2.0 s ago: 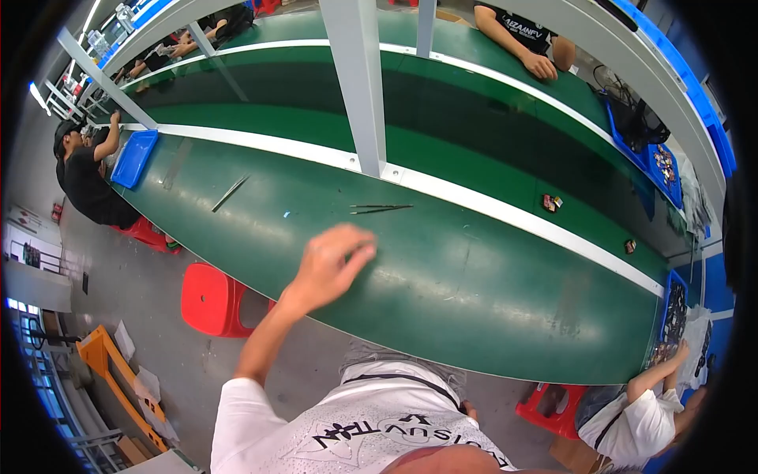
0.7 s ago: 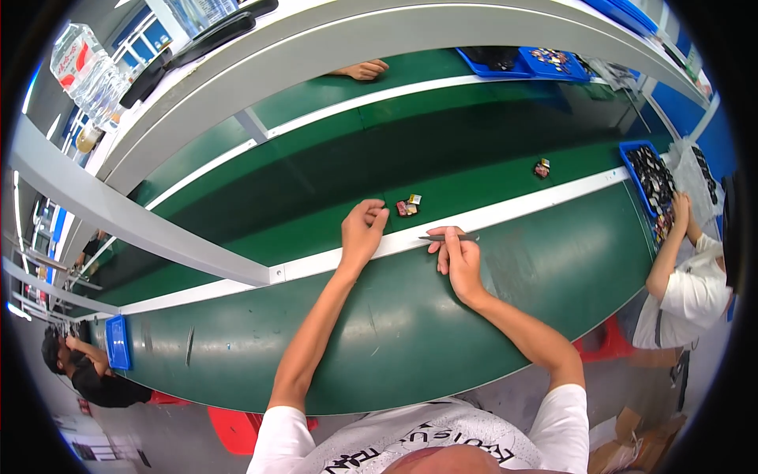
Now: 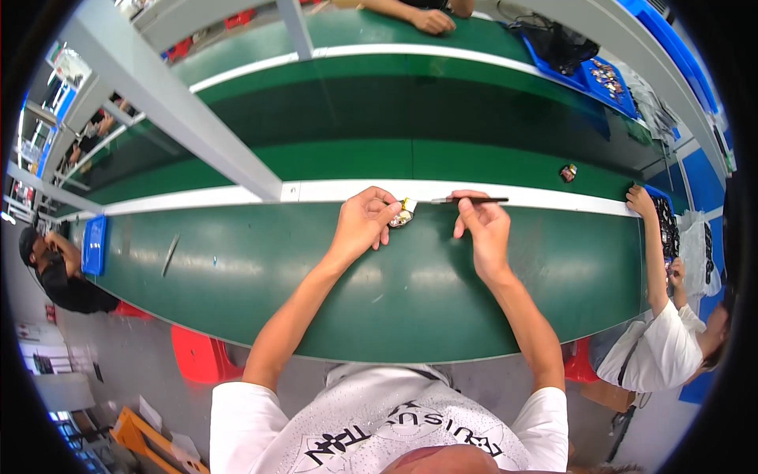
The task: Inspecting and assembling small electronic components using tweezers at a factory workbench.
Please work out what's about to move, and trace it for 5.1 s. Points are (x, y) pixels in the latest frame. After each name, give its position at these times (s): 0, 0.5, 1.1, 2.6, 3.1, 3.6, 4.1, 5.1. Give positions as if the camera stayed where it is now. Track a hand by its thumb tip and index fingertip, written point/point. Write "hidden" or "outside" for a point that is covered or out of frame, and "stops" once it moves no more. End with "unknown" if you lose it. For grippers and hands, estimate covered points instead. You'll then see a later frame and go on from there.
black tweezers: (471, 200) (466, 215) (448, 242) (449, 234) (447, 235) (450, 241) (447, 247) (447, 252)
small electronic module with battery: (402, 213) (395, 226) (402, 232) (404, 233) (405, 237) stops
left hand: (399, 204)/(395, 206) (394, 226)/(398, 220) (401, 237)/(403, 228) (403, 241)/(409, 229) (403, 242)/(411, 231) (403, 239)/(411, 237) stops
right hand: (463, 198)/(455, 193) (452, 218)/(460, 210) (430, 245)/(439, 241) (434, 241)/(439, 233) (432, 245)/(435, 237) (431, 247)/(437, 239) (427, 252)/(434, 246) (425, 254)/(433, 249)

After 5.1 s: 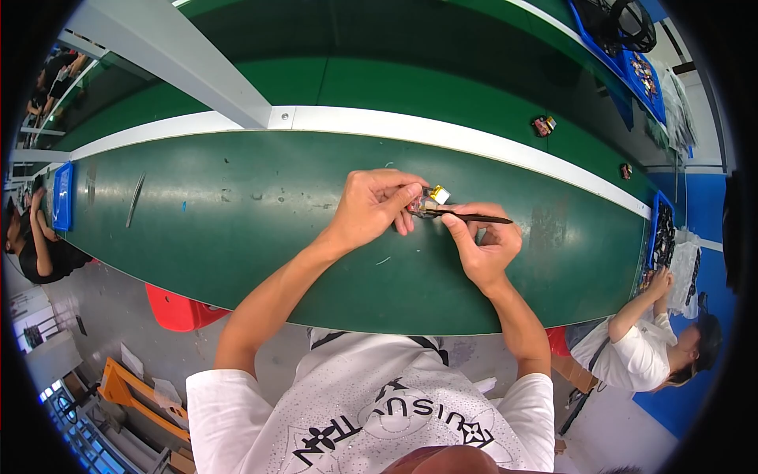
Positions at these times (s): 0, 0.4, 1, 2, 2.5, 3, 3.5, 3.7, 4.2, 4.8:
black tweezers: (471, 217) (466, 224) (461, 229) (455, 246) (445, 242) (463, 203) (468, 198) (487, 187) (488, 198) (494, 202)
small electronic module with battery: (430, 201) (429, 201) (429, 203) (429, 203) (441, 207) (375, 56) (358, 61) stops
small electronic module with battery: (544, 126) (544, 126) (544, 126) (544, 126) (544, 126) (544, 126) (525, 121) (535, 139) (466, 210) (470, 213)
left hand: (417, 188)/(427, 187) (417, 188)/(427, 188) (418, 190)/(427, 189) (425, 200)/(427, 188) (421, 188)/(420, 180) (345, 47)/(329, 45) (475, 99)/(456, 99) (462, 112)/(445, 113) (427, 186)/(428, 181) (437, 195)/(439, 182)
right hand: (445, 214)/(456, 210) (440, 222)/(451, 214) (438, 224)/(449, 219) (438, 228)/(433, 230) (433, 224)/(430, 223) (449, 197)/(460, 196) (453, 195)/(464, 192) (468, 186)/(477, 183) (466, 202)/(473, 195) (472, 206)/(479, 197)

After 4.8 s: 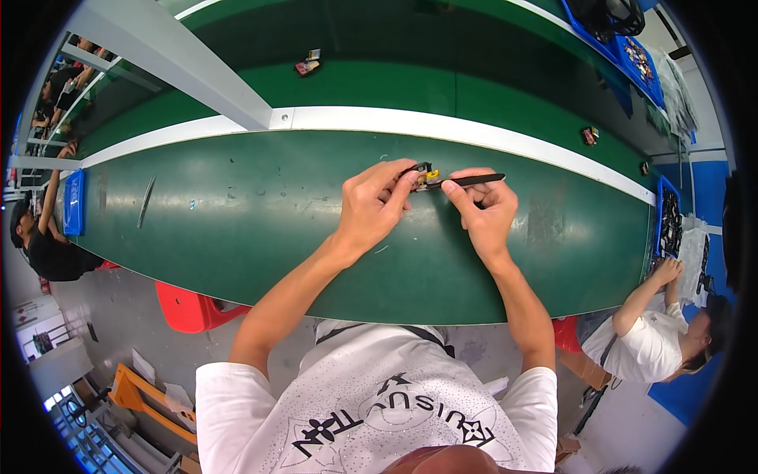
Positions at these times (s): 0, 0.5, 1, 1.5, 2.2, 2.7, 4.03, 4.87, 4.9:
black tweezers: (469, 180) (471, 180) (472, 185) (475, 200) (474, 207) (478, 208) (466, 223) (472, 196) (471, 195)
small electronic module with battery: (423, 177) (428, 180) (432, 190) (437, 187) (435, 190) (439, 190) (432, 190) (311, 62) (311, 62)
left hand: (412, 176)/(414, 165) (415, 179)/(418, 165) (418, 177)/(424, 173) (422, 175)/(430, 174) (424, 179)/(430, 173) (427, 178)/(433, 174) (430, 190)/(434, 177) (514, 89)/(499, 95) (519, 94)/(503, 99)
right hand: (447, 185)/(454, 177) (451, 184)/(455, 179) (450, 192)/(455, 183) (451, 198)/(458, 195) (452, 204)/(459, 200) (454, 206)/(462, 199) (447, 214)/(452, 213) (461, 193)/(470, 191) (460, 192)/(468, 191)

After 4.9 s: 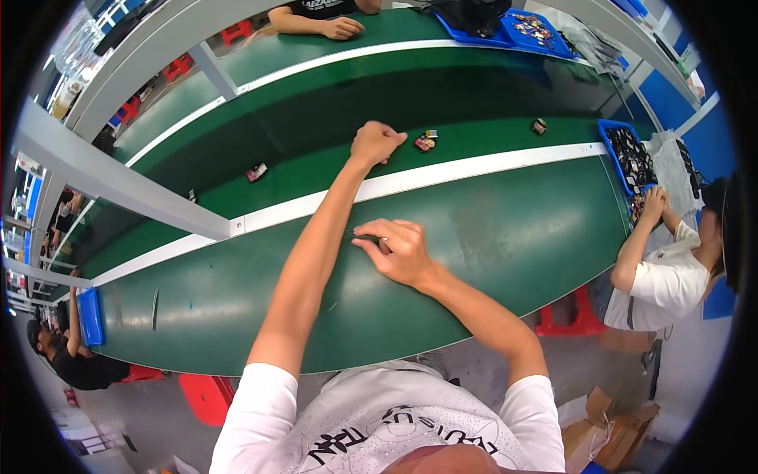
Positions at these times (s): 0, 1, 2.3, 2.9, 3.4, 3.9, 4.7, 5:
black tweezers: (371, 238) (374, 227) (390, 231) stops
small electronic module with battery: (426, 141) (378, 151) (323, 238) stops
left hand: (403, 132)/(394, 143) (373, 154)/(363, 157) (342, 239)/(343, 228) stops

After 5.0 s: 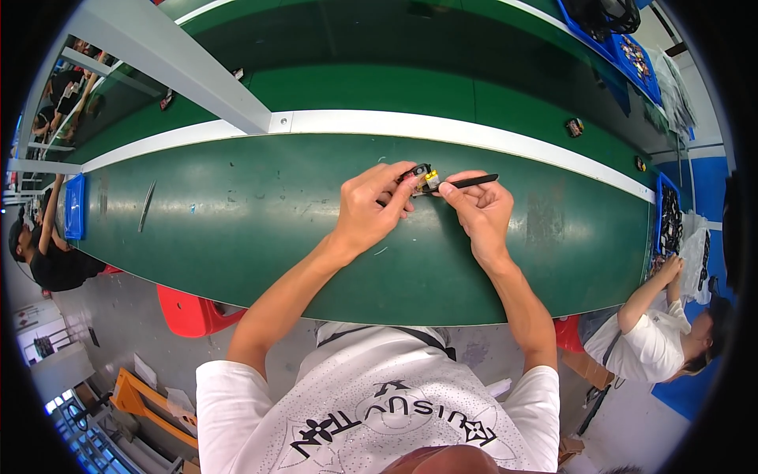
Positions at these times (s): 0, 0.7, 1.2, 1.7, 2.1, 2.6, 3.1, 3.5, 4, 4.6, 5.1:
black tweezers: (465, 182) (470, 187) (467, 198) (464, 202) (462, 202) (454, 214) (448, 218) (471, 177) (459, 190) (455, 193) (463, 181)
small electronic module with battery: (424, 180) (428, 187) (427, 188) (425, 195) (424, 189) (425, 190) (420, 187) (374, 84) (313, 68) stops
small electronic module with battery: (574, 127) (574, 127) (574, 127) (574, 127) (574, 127) (574, 127) (574, 127) (574, 127) (574, 127) (504, 101) (441, 102)
left hand: (412, 180)/(416, 166) (411, 179)/(420, 174) (412, 181)/(422, 175) (410, 183)/(421, 181) (409, 179)/(418, 175) (411, 178)/(420, 176) (417, 186)/(420, 177) (371, 83)/(368, 78) (489, 91)/(480, 95) (508, 107)/(486, 102) (444, 100)/(433, 102)
right hand: (447, 186)/(449, 178) (447, 195)/(453, 185) (443, 200)/(448, 194) (438, 203)/(445, 198) (439, 202)/(447, 194) (435, 208)/(440, 207) (432, 208)/(434, 211) (455, 177)/(462, 171) (440, 190)/(452, 186) (440, 190)/(448, 186) (446, 182)/(454, 175)

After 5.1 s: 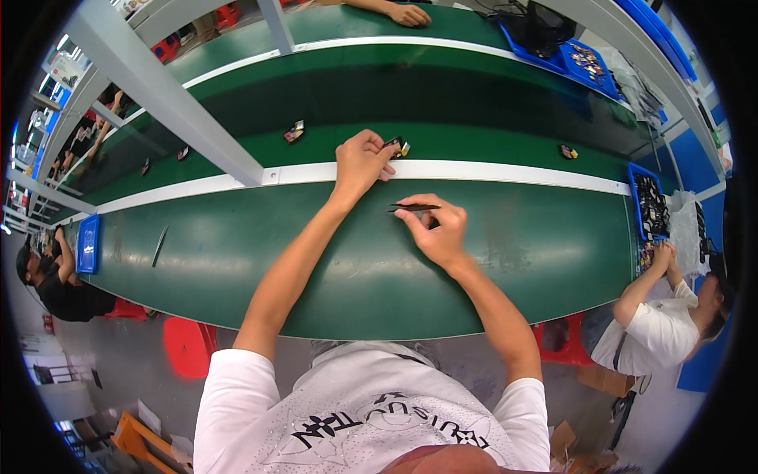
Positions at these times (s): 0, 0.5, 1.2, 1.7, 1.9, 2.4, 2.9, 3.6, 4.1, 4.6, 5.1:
black tweezers: (416, 207) (424, 207) (422, 215) (422, 212) (423, 208) (424, 208) (427, 214) (425, 219) (423, 219) (417, 228) (411, 237)
small electronic module with battery: (397, 148) (361, 202) (369, 205) (371, 205) (371, 205) (371, 206) (372, 209) stops
left hand: (396, 146)/(388, 149) (365, 202)/(367, 197) (375, 213)/(377, 205) (377, 214)/(378, 205) (376, 215)/(380, 206) (377, 215)/(379, 206) (373, 211)/(384, 207) (373, 211)/(385, 209) (373, 213)/(381, 212) (373, 211)/(380, 211) (378, 216)/(384, 212)
right hand: (401, 211)/(406, 203) (407, 214)/(412, 205) (404, 219)/(409, 213) (406, 217)/(411, 210) (408, 214)/(412, 208) (409, 215)/(412, 209) (408, 220)/(413, 214) (405, 225)/(409, 218) (402, 226)/(407, 219) (399, 230)/(404, 224) (394, 236)/(396, 235)

